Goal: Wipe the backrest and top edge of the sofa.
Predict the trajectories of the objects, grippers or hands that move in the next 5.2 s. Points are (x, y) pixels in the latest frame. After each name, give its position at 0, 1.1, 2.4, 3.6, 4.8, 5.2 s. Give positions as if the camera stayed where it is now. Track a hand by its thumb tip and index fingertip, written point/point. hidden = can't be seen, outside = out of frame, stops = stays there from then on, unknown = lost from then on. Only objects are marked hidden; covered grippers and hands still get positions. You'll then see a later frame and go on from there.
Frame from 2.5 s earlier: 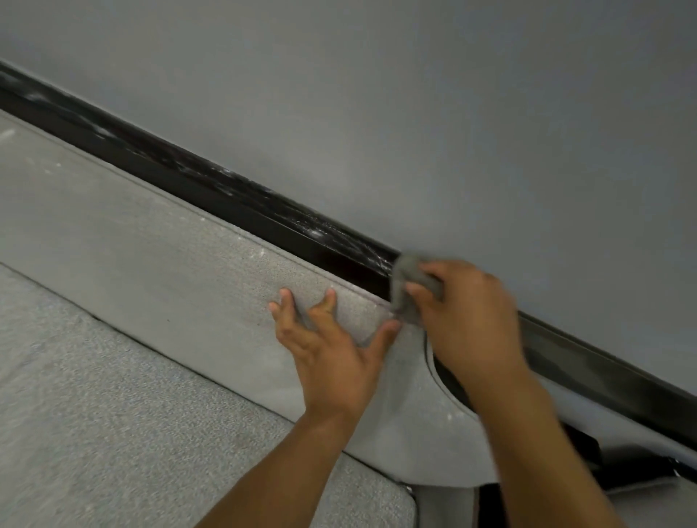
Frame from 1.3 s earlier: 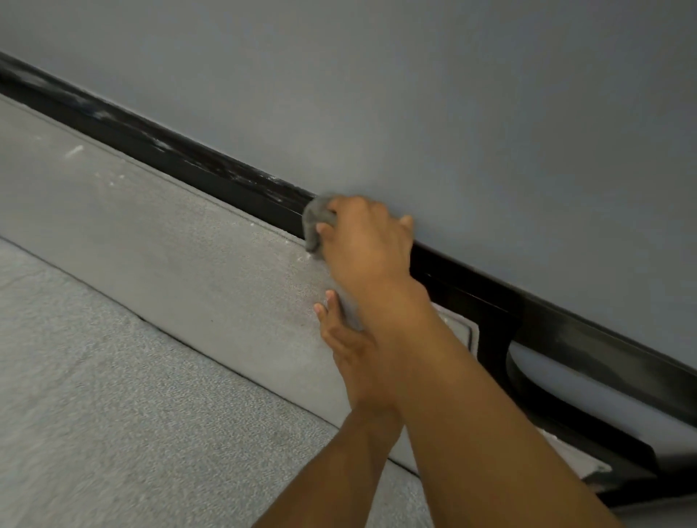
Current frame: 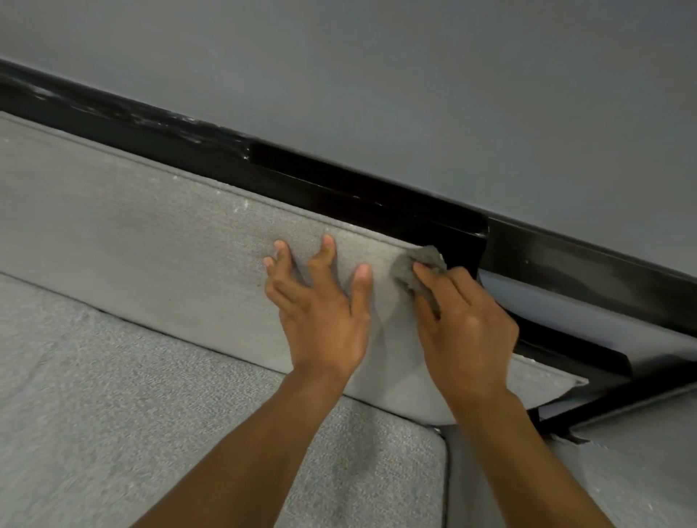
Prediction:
small gray cleaning cloth: (417, 270) (329, 226) (486, 357) (558, 379) (477, 282) (477, 282)
left hand: (367, 268)/(321, 238) (353, 285)/(317, 250) (438, 305)/(387, 267) (437, 306)/(388, 270) (429, 317)/(390, 271) (428, 319)/(390, 271)
right hand: (422, 284)/(428, 266) (335, 253)/(329, 232) (484, 363)/(489, 353) (552, 387)/(554, 371) (475, 269)/(481, 254) (478, 261)/(478, 248)

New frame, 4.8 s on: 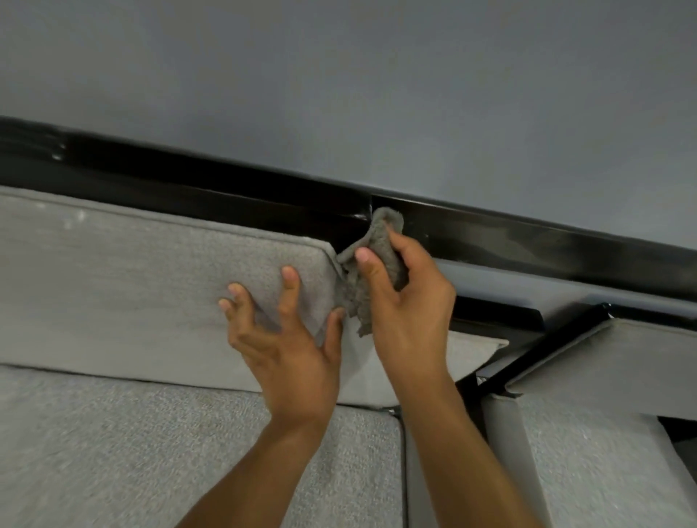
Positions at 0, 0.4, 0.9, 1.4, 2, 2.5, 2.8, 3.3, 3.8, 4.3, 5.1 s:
small gray cleaning cloth: (372, 267) (369, 267) (387, 263) (376, 217) (325, 195) (139, 160) (50, 144) outside (34, 150) (37, 152) (127, 235)
left hand: (339, 310)/(284, 268) (339, 311)/(284, 268) (341, 317)/(286, 265) (340, 310)/(286, 266) (295, 305)/(252, 269) (105, 230)/outside (98, 230)/outside (80, 230)/outside (80, 225)/outside (77, 227)/outside (101, 246)/outside
right hand: (367, 253)/(374, 235) (367, 244)/(367, 230) (384, 275)/(388, 246) (368, 197)/(372, 205) (310, 186)/(312, 185) (111, 161)/(135, 155) (30, 158)/(43, 139) outside (28, 174)/(24, 131) (41, 178)/(36, 134) (134, 255)/(127, 222)

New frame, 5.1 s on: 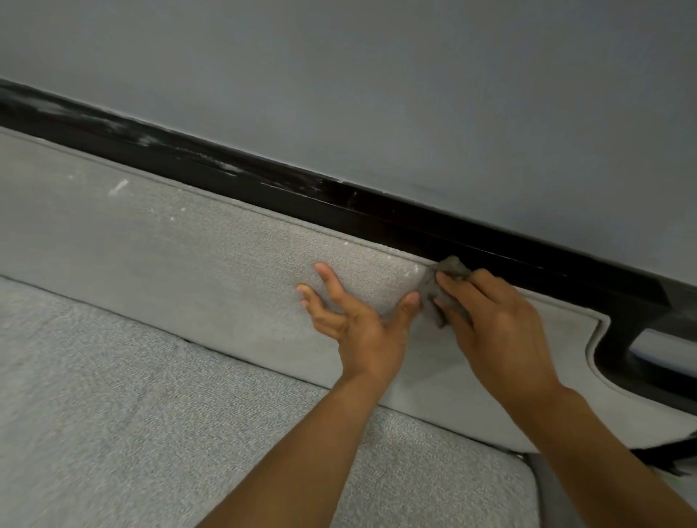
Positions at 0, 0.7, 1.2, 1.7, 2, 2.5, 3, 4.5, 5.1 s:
small gray cleaning cloth: (444, 287) (451, 293) (413, 289) (372, 261) (379, 274) (369, 206) (321, 194) (387, 221) (319, 240)
left hand: (421, 293)/(319, 261) (420, 296)/(320, 262) (400, 302)/(313, 264) (375, 305)/(305, 259) (303, 236)/(243, 202) (306, 232)/(246, 203) (305, 232)/(243, 201) (309, 233)/(252, 206) (277, 253)/(218, 217)
right hand: (449, 304)/(446, 277) (468, 313)/(456, 279) (427, 307)/(415, 278) (385, 282)/(370, 252) (391, 299)/(377, 262) (358, 207)/(361, 203) (312, 192)/(317, 181) (387, 226)/(391, 210) (314, 260)/(319, 233)

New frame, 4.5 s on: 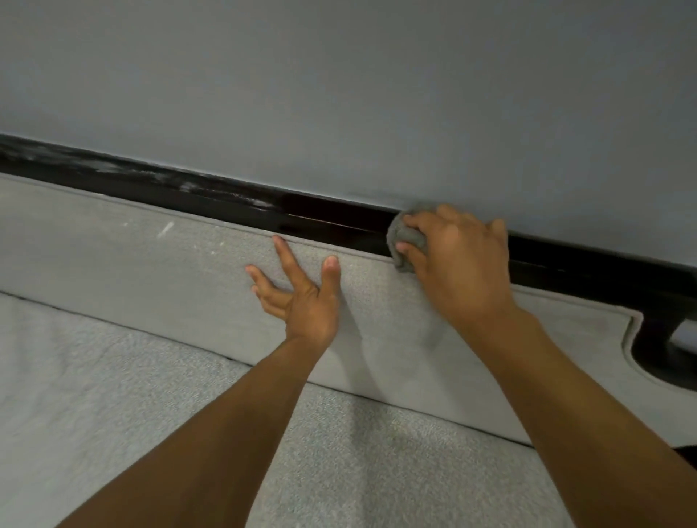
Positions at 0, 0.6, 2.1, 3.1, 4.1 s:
small gray cleaning cloth: (406, 238) (344, 261) (215, 240) (167, 237) (159, 235)
left hand: (335, 256)/(281, 235) (307, 277)/(252, 249) (237, 273)/(164, 268) (189, 255)/(98, 238) (155, 236)/(94, 254)
right hand: (407, 244)/(409, 227) (341, 280)/(344, 254) (212, 251)/(208, 232) (182, 253)/(161, 237) (173, 252)/(150, 229)

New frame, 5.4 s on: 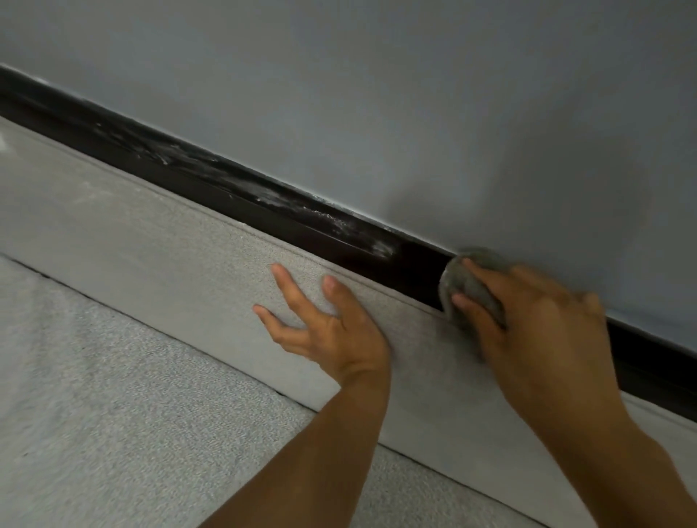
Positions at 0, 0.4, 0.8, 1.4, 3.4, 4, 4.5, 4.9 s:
small gray cleaning cloth: (468, 291) (408, 271) (305, 225) (264, 205) (130, 146) (278, 213) (252, 242) (253, 243)
left hand: (332, 279)/(281, 263) (331, 280)/(278, 266) (357, 269)/(285, 262) (193, 219)/(148, 209) (204, 223)/(158, 219) (203, 226)/(162, 218) (189, 221)/(164, 220) (190, 228)/(158, 216)
right hand: (467, 298)/(471, 266) (405, 276)/(408, 251) (304, 226)/(303, 213) (262, 222)/(266, 194) (143, 157)/(139, 159) (245, 234)/(277, 210) (278, 297)/(261, 248) (273, 277)/(257, 240)

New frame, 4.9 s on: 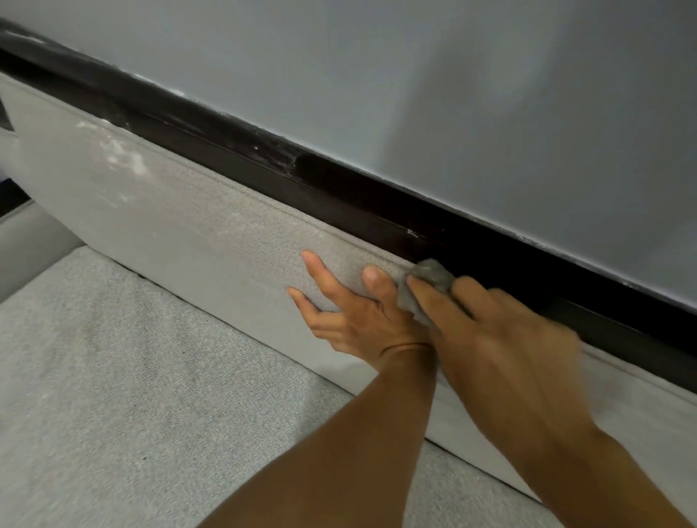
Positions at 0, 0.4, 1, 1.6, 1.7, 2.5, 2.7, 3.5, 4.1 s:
small gray cleaning cloth: (425, 287) (416, 278) (437, 318) (259, 165) (295, 180) (191, 135) (236, 177) (217, 207) (217, 235)
left hand: (359, 272)/(311, 251) (360, 266)/(314, 256) (377, 264)/(311, 248) (315, 219)/(214, 250) (307, 218)/(208, 248) (239, 204)/(208, 243) (284, 207)/(206, 239) (206, 230)/(188, 242) (258, 251)/(204, 247)
right hand: (452, 331)/(432, 285) (420, 302)/(413, 268) (425, 329)/(440, 278) (246, 165)/(259, 136) (278, 180)/(295, 150) (177, 130)/(191, 104) (259, 211)/(230, 165) (234, 219)/(227, 207) (239, 247)/(226, 239)

